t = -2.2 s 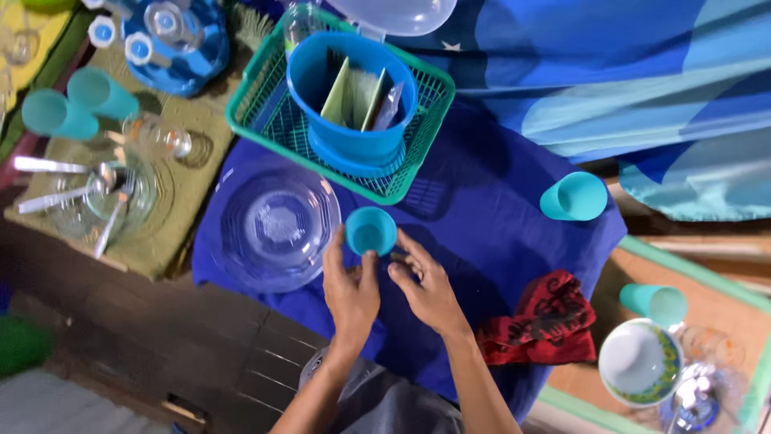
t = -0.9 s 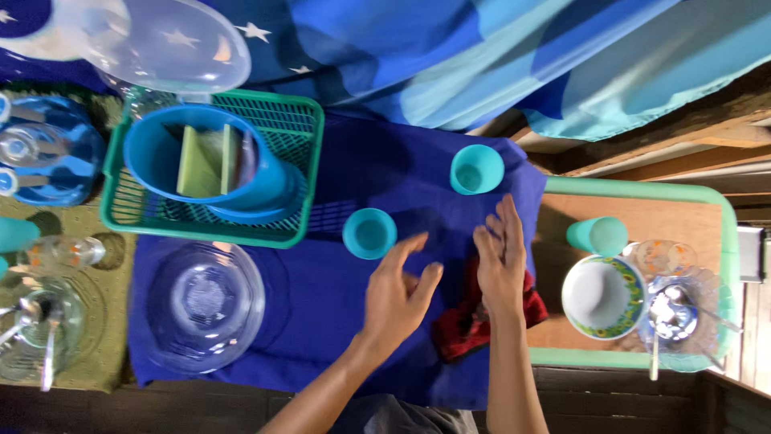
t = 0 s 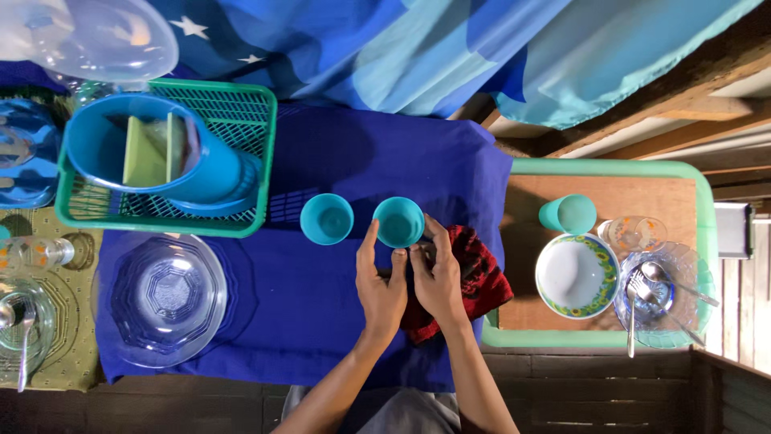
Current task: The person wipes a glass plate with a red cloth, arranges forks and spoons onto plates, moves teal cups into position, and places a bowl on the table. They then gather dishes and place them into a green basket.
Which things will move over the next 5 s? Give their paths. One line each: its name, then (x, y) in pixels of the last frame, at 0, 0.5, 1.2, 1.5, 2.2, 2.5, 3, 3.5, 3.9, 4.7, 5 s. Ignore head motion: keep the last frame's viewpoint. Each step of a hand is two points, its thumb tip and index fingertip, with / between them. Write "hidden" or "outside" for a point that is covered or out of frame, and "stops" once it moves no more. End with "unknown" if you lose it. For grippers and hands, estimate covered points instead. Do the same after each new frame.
teal plastic cup: (399, 223) (381, 227) stops
clear glass plate: (164, 298) (164, 298) (164, 298) (164, 298) (164, 298) (165, 300) (206, 304) (308, 311) (319, 319) (307, 310) (307, 310)
red and black cloth: (464, 280) (464, 280) (464, 280) (464, 280) (464, 280) (464, 280) (464, 280) (464, 280) (464, 280) (442, 284) (426, 365)
left hand: (403, 247)/(375, 218) (368, 301)/(333, 250) (285, 322)/(251, 282) (243, 354)/(216, 320) (117, 336)/(84, 317) (119, 306)/(96, 285) (142, 306)/(144, 290) (248, 316)/(245, 298) (271, 318)/(257, 304) (251, 315)/(220, 296) (246, 340)/(228, 318)
right hand: (412, 245)/(423, 215) (404, 266)/(452, 240) (323, 323)/(367, 290) (315, 336)/(355, 300) (206, 343)/(245, 299) (213, 334)/(245, 299) (267, 335)/(287, 309) (368, 343)/(384, 319) (399, 334)/(408, 326) (463, 301)/(468, 296) (466, 401)/(477, 398)

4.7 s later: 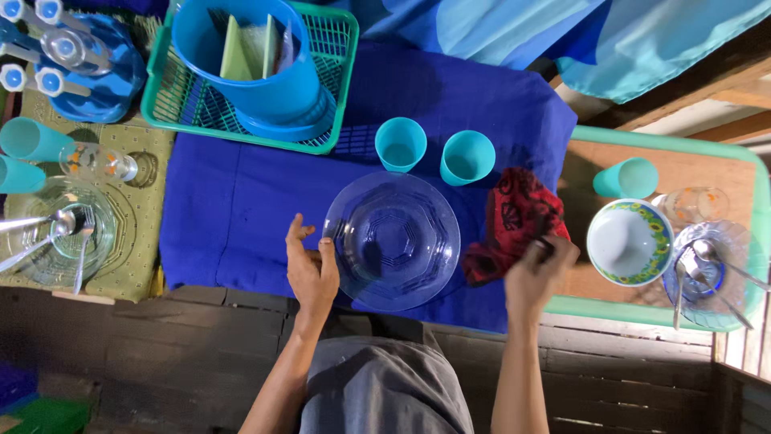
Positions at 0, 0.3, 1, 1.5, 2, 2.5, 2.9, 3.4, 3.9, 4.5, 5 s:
red and black cloth: (518, 225) (525, 278) (266, 294) (309, 274) (285, 212) (270, 193) (217, 195) (231, 213) (279, 256) (294, 272) (368, 327)
left hand: (326, 238)/(297, 217) (323, 258)/(307, 236) (260, 333)/(278, 296) (208, 266)/(200, 238) (124, 261)/(131, 238) (190, 233)/(180, 202) (212, 235)/(182, 202) (206, 237)/(177, 204) (204, 234)/(190, 203) (207, 234)/(193, 203) (244, 243)/(218, 214)
right hand: (539, 243)/(544, 238) (570, 311)/(587, 305) (258, 326)/(285, 274) (294, 275)/(311, 252) (275, 197)/(287, 180) (263, 180)/(287, 163) (207, 183)/(209, 167) (225, 227)/(220, 202) (256, 264)/(262, 236) (271, 281)/(277, 254) (349, 328)/(353, 307)

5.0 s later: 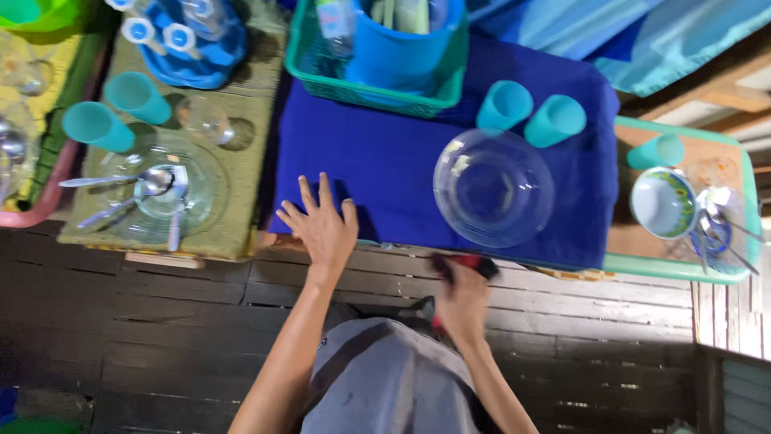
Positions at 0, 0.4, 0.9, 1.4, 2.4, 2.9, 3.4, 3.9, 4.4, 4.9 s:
red and black cloth: (461, 272) (570, 251) (606, 242) (610, 257) (594, 241) (572, 254) (621, 282) (598, 244) (594, 182) (597, 117)
left hand: (345, 201)/(321, 175) (426, 222)/(405, 198) (417, 223)/(408, 199) (417, 227)/(407, 202) (419, 224)/(412, 200) (420, 222)/(412, 200) (434, 221)/(424, 204) (618, 209)/(614, 189) (587, 179)/(575, 157) (597, 180)/(584, 154)
right hand: (442, 276)/(444, 258) (550, 250)/(564, 231) (606, 232)/(615, 221) (596, 244)/(576, 238) (584, 252)/(566, 236) (552, 277)/(550, 243) (629, 282)/(635, 263) (600, 244)/(605, 220) (600, 170)/(597, 152) (607, 103)/(614, 89)

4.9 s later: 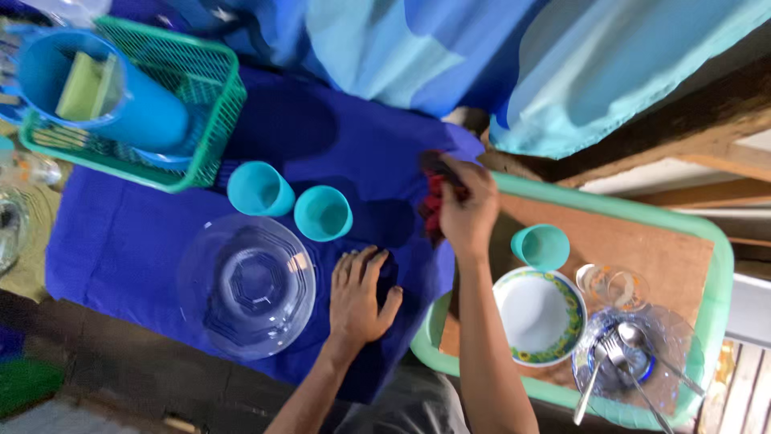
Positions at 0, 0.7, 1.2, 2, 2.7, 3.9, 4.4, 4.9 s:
red and black cloth: (437, 197) (460, 157) (451, 218) (411, 335) (213, 419) (4, 301) (30, 257) (43, 270)
left hand: (397, 287)/(384, 251) (393, 291)/(382, 256) (392, 291)/(380, 256) (379, 321)/(377, 280) (186, 406)/(190, 362) (2, 291)/outside outside/(34, 240) outside
right hand: (456, 179)/(463, 162) (463, 167)/(473, 143) (458, 221)/(469, 204) (409, 363)/(405, 327) (223, 412)/(227, 383) (45, 315)/(59, 276) (40, 270)/(62, 236) (32, 270)/(52, 247)

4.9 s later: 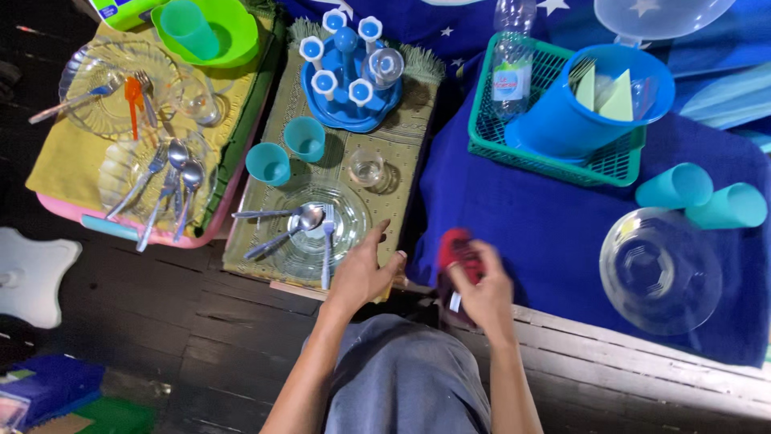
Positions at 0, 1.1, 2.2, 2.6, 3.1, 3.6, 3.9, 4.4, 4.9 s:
red and black cloth: (458, 265) (475, 210) (499, 204) stops
greenish glass plate: (317, 229) (317, 229) (317, 229) (322, 222) (325, 220) (327, 214) stops
metal fork: (270, 213) (270, 213) (270, 213) (270, 213) (270, 213) (302, 214) (305, 218) (299, 218) (306, 214)
metal fork: (328, 247) (328, 247) (328, 247) (328, 247) (328, 247) (343, 234) (349, 230) (326, 219) (260, 191)
left hand: (402, 254)/(384, 218) (357, 241)/(344, 232) (273, 227)/(268, 214) (273, 235)/(262, 208) (276, 236)/(273, 216) (288, 245)/(290, 236) (287, 248)/(289, 239) (287, 239)/(286, 228) (292, 231)/(295, 231)
right hand: (454, 265)/(472, 242) (458, 219)/(490, 182) (365, 262)/(387, 243) (366, 263)/(387, 250) (380, 263)/(395, 250) (381, 263)/(413, 248) (388, 272)/(417, 251) (367, 266)/(368, 258) (302, 266)/(305, 264)

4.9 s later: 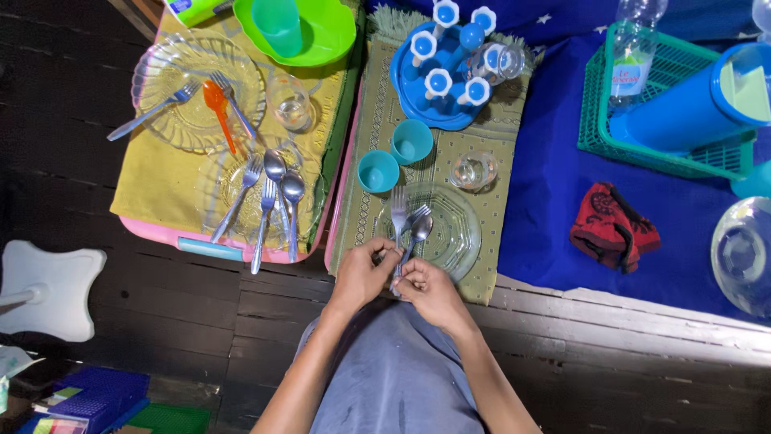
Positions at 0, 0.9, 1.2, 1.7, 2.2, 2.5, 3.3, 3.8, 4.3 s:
metal fork: (399, 225) (316, 188) (238, 171) (204, 160) (225, 173) (219, 166) (309, 184) (295, 193) (301, 199)
metal fork: (154, 111) (154, 111) (154, 111) (154, 111) (163, 105) (202, 132) (356, 199) (337, 204) (341, 210)
left hand: (396, 251)/(394, 248) (326, 226)/(327, 224) (277, 208)/(276, 205) (206, 175)/(206, 168) (147, 125)/(151, 129) (194, 167)/(201, 169) (293, 228)/(292, 223) (301, 214)/(285, 214) (296, 222)/(283, 215)
right hand: (396, 282)/(399, 279) (394, 259)/(391, 259) (323, 227)/(317, 223) (274, 193)/(268, 203) (298, 194)/(292, 197) (283, 197)/(282, 188) (355, 201)/(350, 206) (337, 208)/(334, 213) (341, 212)/(339, 216)

